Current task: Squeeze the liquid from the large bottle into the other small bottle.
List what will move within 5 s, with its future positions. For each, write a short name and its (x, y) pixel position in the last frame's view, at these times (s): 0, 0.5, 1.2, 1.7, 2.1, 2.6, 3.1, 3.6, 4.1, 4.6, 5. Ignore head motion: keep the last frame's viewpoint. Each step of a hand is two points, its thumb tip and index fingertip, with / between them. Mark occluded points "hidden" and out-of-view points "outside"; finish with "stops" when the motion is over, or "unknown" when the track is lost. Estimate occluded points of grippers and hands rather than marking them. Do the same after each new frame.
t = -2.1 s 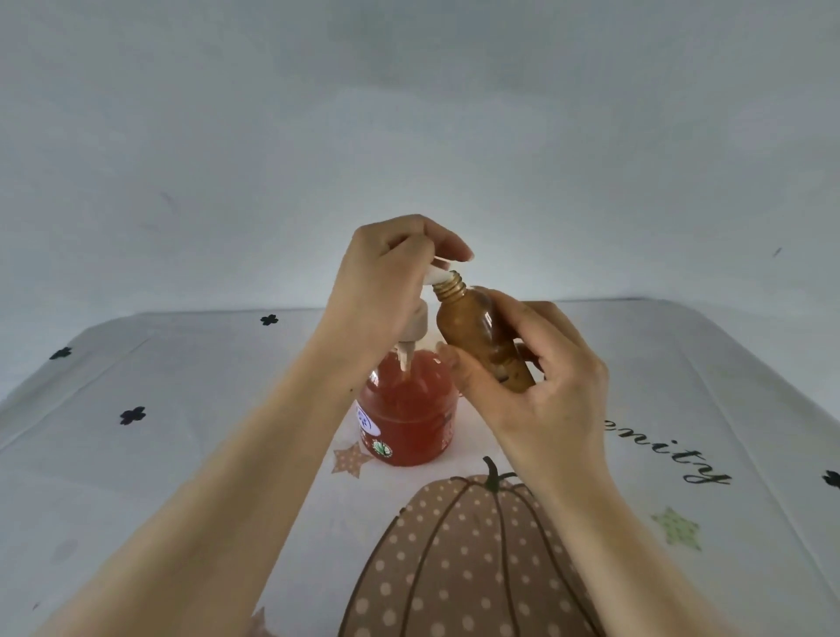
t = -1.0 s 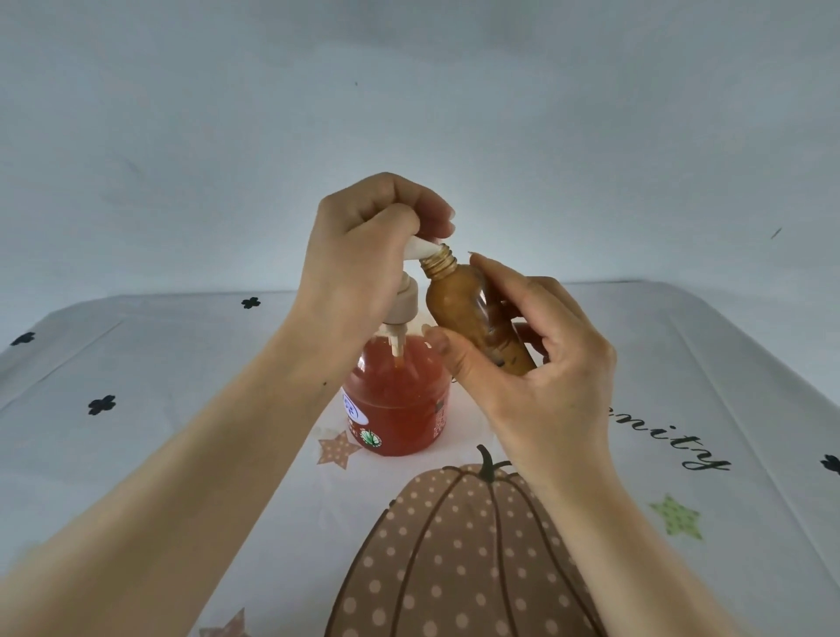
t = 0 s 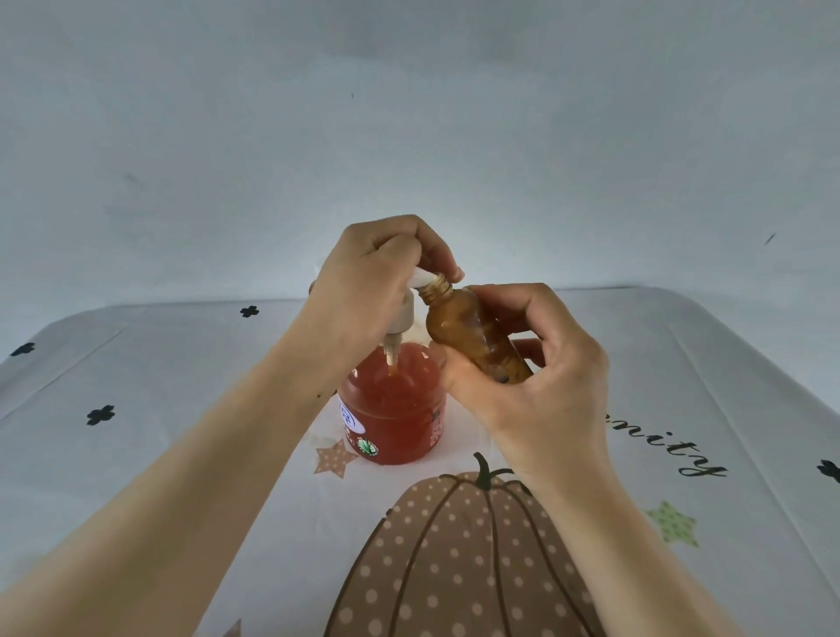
left hand: (399, 255)/(453, 269) (396, 238)/(443, 238) (396, 262)/(457, 266) (394, 240)/(445, 235) (400, 251)/(454, 245) (401, 254)/(457, 258) (396, 246)/(448, 246) (405, 251)/(449, 229) (396, 240)/(438, 239) (396, 245)/(444, 248) (400, 260)/(453, 263)
right hand: (426, 347)/(462, 300) (434, 327)/(473, 264) (431, 344)/(467, 294) (431, 329)/(471, 267) (435, 331)/(471, 275) (427, 342)/(463, 280) (430, 329)/(465, 267) (429, 339)/(463, 280) (430, 332)/(471, 265) (431, 330)/(470, 265) (434, 336)/(467, 279)

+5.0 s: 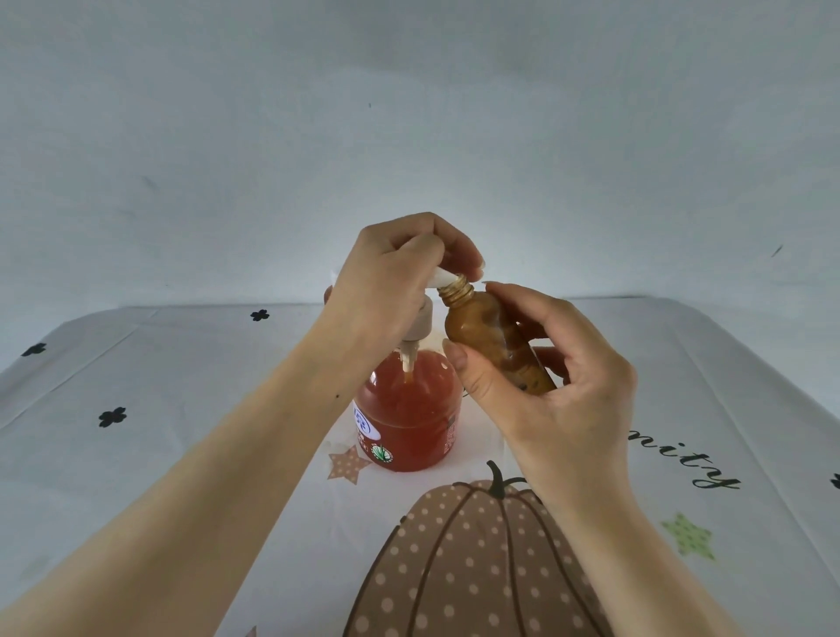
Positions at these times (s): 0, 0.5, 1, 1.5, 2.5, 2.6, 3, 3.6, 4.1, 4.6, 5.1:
left hand: (419, 266)/(471, 270) (415, 254)/(461, 261) (414, 252)/(461, 251) (424, 262)/(472, 263) (425, 253)/(458, 261) (422, 255)/(456, 255) (419, 264)/(468, 271) (417, 252)/(459, 248) (414, 258)/(460, 250) (414, 267)/(479, 261) (414, 249)/(464, 243)
right hand: (455, 343)/(487, 286) (451, 340)/(490, 278) (449, 334)/(491, 272) (450, 341)/(487, 282) (459, 326)/(494, 263) (461, 327)/(500, 262) (458, 340)/(494, 278) (458, 335)/(498, 270) (459, 331)/(505, 262) (460, 350)/(494, 283) (461, 330)/(505, 260)

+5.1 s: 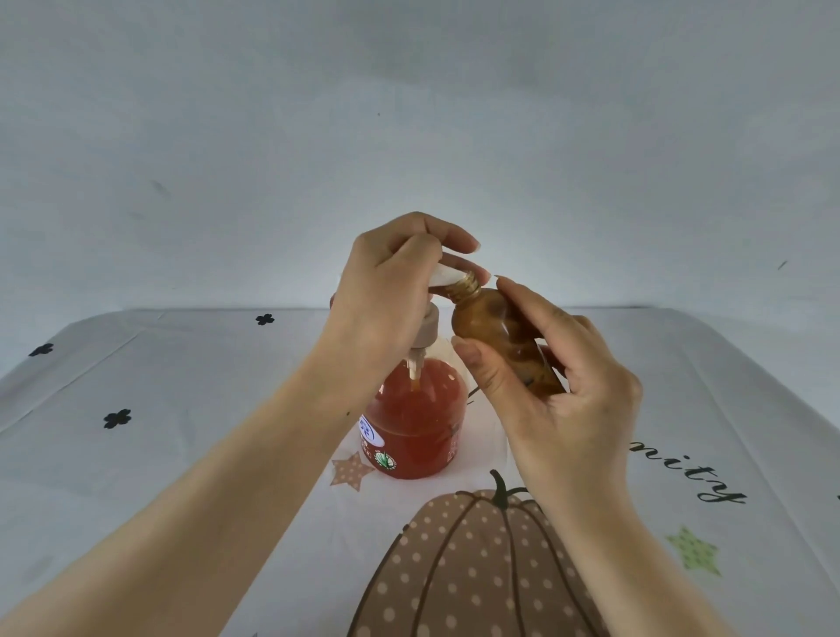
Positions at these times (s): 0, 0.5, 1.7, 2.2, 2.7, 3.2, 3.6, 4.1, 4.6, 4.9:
small amber bottle: (501, 338) (501, 340) (502, 342) (501, 342) (502, 360) (500, 341) (499, 342) (498, 346) (499, 344) (500, 339)
left hand: (422, 258)/(471, 252) (417, 261)/(471, 257) (435, 234)/(471, 251) (425, 263)/(470, 264) (423, 278)/(476, 291) (419, 266)/(468, 263) (419, 265)/(468, 263) (419, 270)/(474, 259) (423, 255)/(468, 251) (435, 238)/(473, 253)
right hand: (468, 340)/(513, 272) (472, 338)/(512, 276) (475, 338)/(517, 274) (470, 337)/(516, 273) (472, 355)/(504, 296) (476, 332)/(511, 278) (475, 333)/(512, 277) (473, 335)/(505, 283) (473, 335)/(507, 282) (472, 329)/(512, 275)

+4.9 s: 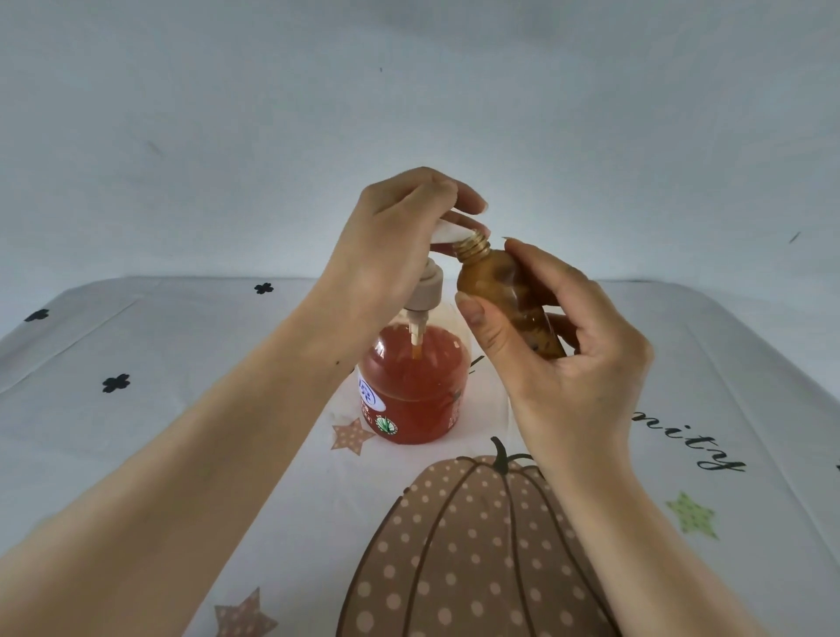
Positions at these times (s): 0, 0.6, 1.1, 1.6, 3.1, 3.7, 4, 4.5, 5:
small amber bottle: (505, 299) (504, 302) (503, 310) (503, 299) (501, 300) (501, 301) (503, 317) (497, 301) (500, 310)
left hand: (439, 197)/(479, 213) (423, 223)/(481, 206) (424, 233)/(479, 236) (422, 217)/(477, 215) (419, 214)/(473, 215) (423, 220)/(478, 216) (431, 240)/(481, 250) (428, 219)/(477, 226) (431, 224)/(474, 229)
right hand: (477, 288)/(519, 233) (475, 290)/(509, 242) (471, 305)/(510, 243) (470, 290)/(518, 231) (468, 294)/(510, 248) (468, 294)/(509, 246) (464, 312)/(505, 251) (492, 283)/(509, 228) (466, 325)/(497, 277)

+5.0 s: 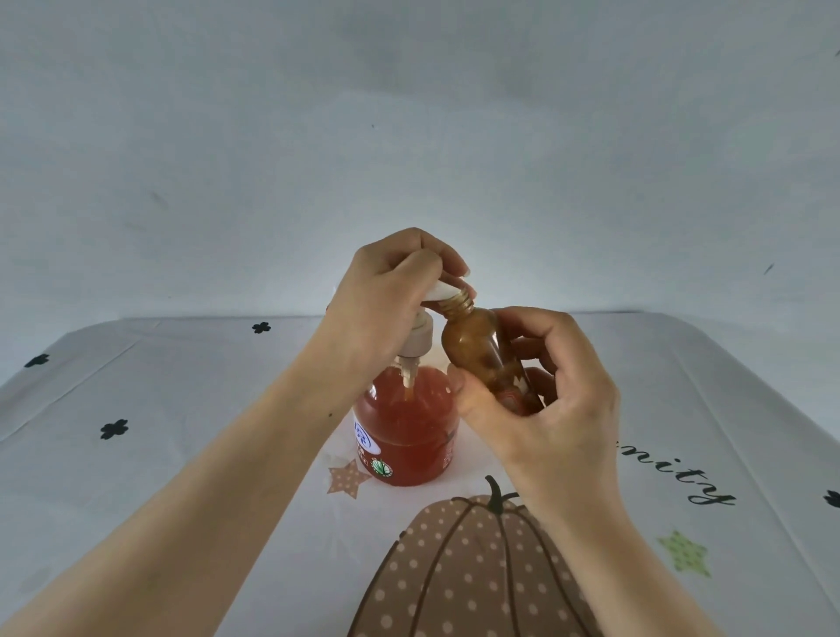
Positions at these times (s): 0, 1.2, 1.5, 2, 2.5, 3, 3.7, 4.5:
left hand: (421, 273)/(461, 277) (430, 257)/(465, 261) (428, 273)/(469, 256) (421, 285)/(472, 299) (435, 252)/(464, 263) (423, 271)/(469, 263) (416, 279)/(468, 280) (413, 272)/(468, 263)
right hand: (455, 372)/(484, 324) (457, 361)/(500, 300) (457, 363)/(498, 304) (455, 369)/(494, 321) (455, 362)/(494, 307) (454, 358)/(494, 306) (454, 360)/(494, 318) (454, 358)/(493, 309)

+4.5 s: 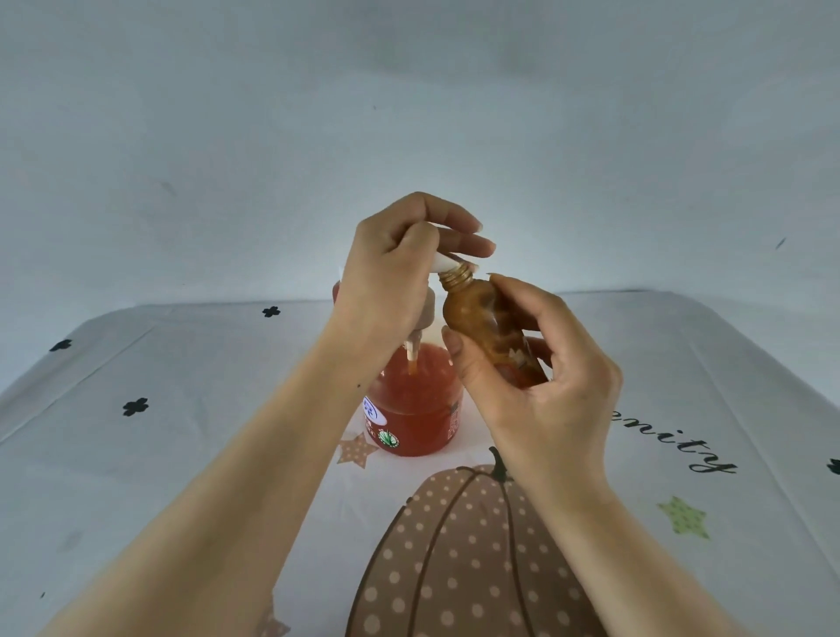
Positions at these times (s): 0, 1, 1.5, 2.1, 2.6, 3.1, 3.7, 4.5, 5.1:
left hand: (415, 248)/(468, 237) (422, 242)/(469, 243) (418, 248)/(467, 246) (427, 249)/(466, 263) (420, 241)/(462, 246) (416, 247)/(459, 246) (413, 240)/(457, 238) (427, 246)/(473, 247) (417, 237)/(465, 238)

